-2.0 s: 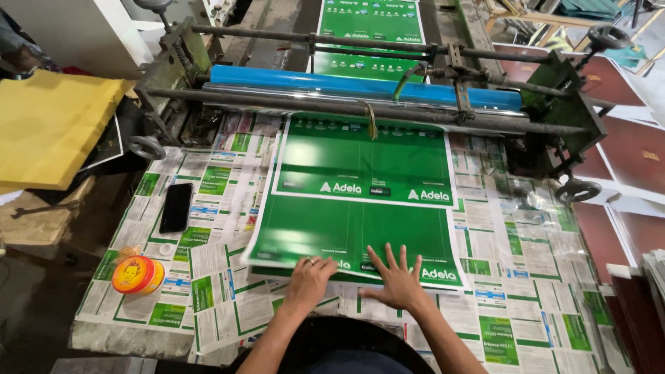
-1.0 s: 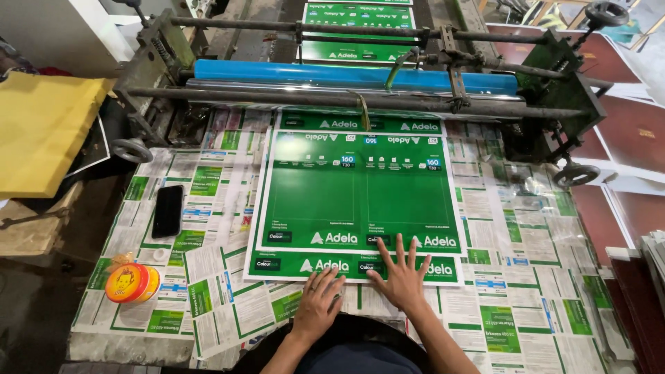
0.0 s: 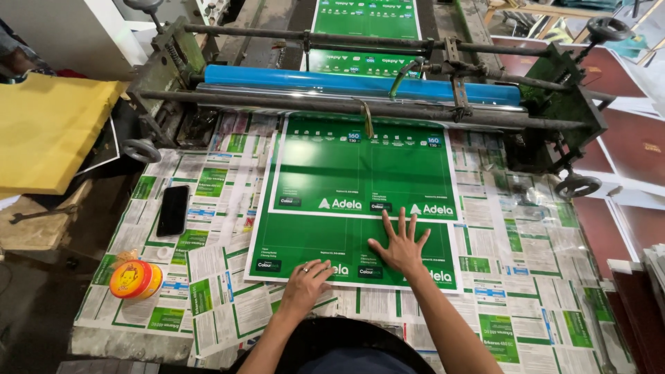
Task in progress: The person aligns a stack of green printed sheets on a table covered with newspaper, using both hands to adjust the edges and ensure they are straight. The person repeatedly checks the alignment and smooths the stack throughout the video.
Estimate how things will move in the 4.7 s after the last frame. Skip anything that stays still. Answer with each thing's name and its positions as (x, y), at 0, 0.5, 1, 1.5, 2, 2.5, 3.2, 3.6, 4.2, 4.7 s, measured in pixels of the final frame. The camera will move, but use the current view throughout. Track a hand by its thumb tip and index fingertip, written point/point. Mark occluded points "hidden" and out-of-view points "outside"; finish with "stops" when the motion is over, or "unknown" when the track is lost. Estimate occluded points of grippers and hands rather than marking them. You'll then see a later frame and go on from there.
green printed Adela sheet: (364, 164) (338, 4) (338, 4) (338, 4) (338, 4) (338, 4) (338, 4) (338, 4) (338, 4) hidden
green printed Adela sheet: (351, 247) (362, 215) (360, 211) (361, 189) (355, 180) (336, 53) stops
green printed Adela sheet: hidden (352, 268) (352, 268) (352, 268) (352, 268) (347, 251) (343, 221) (344, 201) (351, 181) (357, 21)
green printed Adela sheet: hidden hidden hidden hidden hidden hidden (345, 275) (345, 275) (345, 275) (341, 240)
left hand: (329, 287)/(333, 269) (339, 287)/(344, 269) (342, 297)/(337, 270) (342, 296)/(338, 269) (338, 291)/(338, 272) (332, 279)/(336, 271) (343, 301)/(341, 278) (344, 299)/(343, 277) (339, 292)/(339, 271) (323, 271)/(332, 264)
right hand: (369, 242)/(384, 211) (391, 251)/(376, 232) (363, 289)/(374, 257) (364, 270)/(378, 239) (366, 255)/(377, 225) (362, 292)/(368, 252) (362, 290)/(373, 257) (365, 276)/(376, 246) (366, 250)/(377, 223) (362, 291)/(365, 248)

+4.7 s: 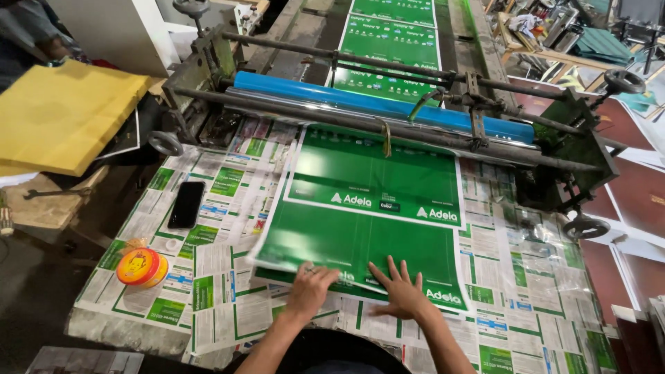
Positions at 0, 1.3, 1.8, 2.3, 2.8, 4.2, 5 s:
green printed Adela sheet: (359, 249) (379, 194) (382, 180) (405, 41) stops
green printed Adela sheet: hidden (362, 270) (362, 270) (367, 231) (374, 222) (385, 182) (417, 70)
green printed Adela sheet: hidden hidden hidden (372, 272) (372, 272) (372, 272) (381, 223)
left hand: (329, 281)/(339, 275) (343, 310)/(345, 287) (334, 296)/(338, 277) (336, 291)/(347, 277) (347, 309)/(348, 286) (332, 294)/(341, 283) (342, 309)/(344, 288)
right hand: (365, 306)/(372, 263) (366, 282)/(379, 254) (372, 261)/(384, 234) (391, 282)/(379, 260) (370, 294)/(381, 265) (373, 260)/(387, 232) (370, 301)/(383, 270)

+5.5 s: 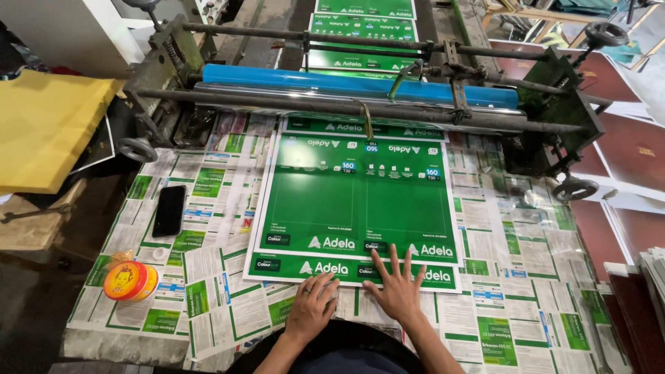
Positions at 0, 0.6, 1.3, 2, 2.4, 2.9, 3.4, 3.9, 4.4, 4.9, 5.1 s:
green printed Adela sheet: (359, 193) (358, 180) (364, 41) (364, 41) (364, 41) (364, 41) (364, 41) (364, 41) hidden hidden hidden
green printed Adela sheet: (351, 271) (351, 271) (356, 236) (356, 212) (360, 194) (362, 179) (359, 25) stops
green printed Adela sheet: hidden hidden hidden (351, 268) (351, 268) (351, 268) (352, 245) (352, 217) (354, 207) (357, 184) (356, 180)
left hand: (336, 300)/(336, 280) (331, 292)/(330, 274) (321, 276)/(329, 273) (328, 300)/(326, 275) (328, 300)/(327, 275) (327, 294)/(325, 271) (321, 285)/(324, 270) (334, 301)/(333, 277) stops
right hand: (364, 283)/(374, 253) (365, 262)/(375, 232) (377, 286)/(371, 255) (359, 290)/(368, 258) (364, 277)/(373, 247) (367, 258)/(376, 229) (361, 272)/(372, 236) (393, 264)/(374, 241) (362, 289)/(369, 258) (362, 273)/(370, 244) (362, 263)/(370, 235)

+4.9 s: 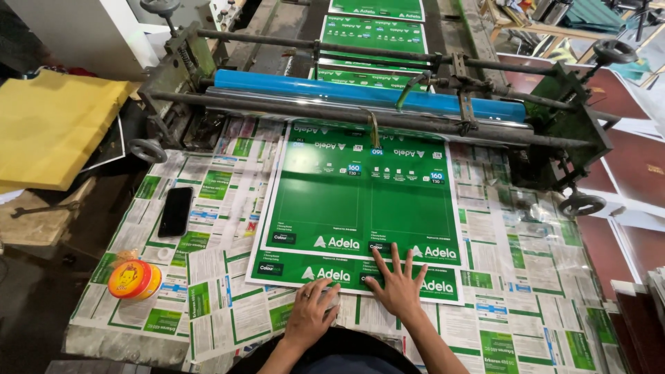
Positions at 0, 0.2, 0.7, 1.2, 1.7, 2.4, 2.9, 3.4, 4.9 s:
green printed Adela sheet: (365, 190) (364, 186) (371, 151) (371, 151) (371, 151) (371, 151) (371, 151) (371, 151) hidden
green printed Adela sheet: (354, 274) (354, 274) (355, 247) (359, 219) (362, 211) (367, 184) (368, 167) (369, 148) (369, 148)
green printed Adela sheet: hidden hidden hidden (356, 269) (356, 269) (356, 269) (356, 269) (363, 218) (369, 180)
left hand: (338, 307)/(337, 285) (335, 303)/(335, 281) (319, 281)/(328, 273) (338, 304)/(336, 281) (338, 302)/(337, 279) (339, 303)/(337, 281) (322, 287)/(328, 272) (335, 299)/(337, 280) (338, 299)/(336, 276)
right hand: (365, 279)/(375, 250) (366, 268)/(375, 241) (364, 257)/(376, 227) (400, 267)/(383, 242) (359, 300)/(370, 266) (366, 272)/(376, 243) (364, 246)/(377, 215) (402, 261)/(386, 232) (369, 262)/(382, 231)

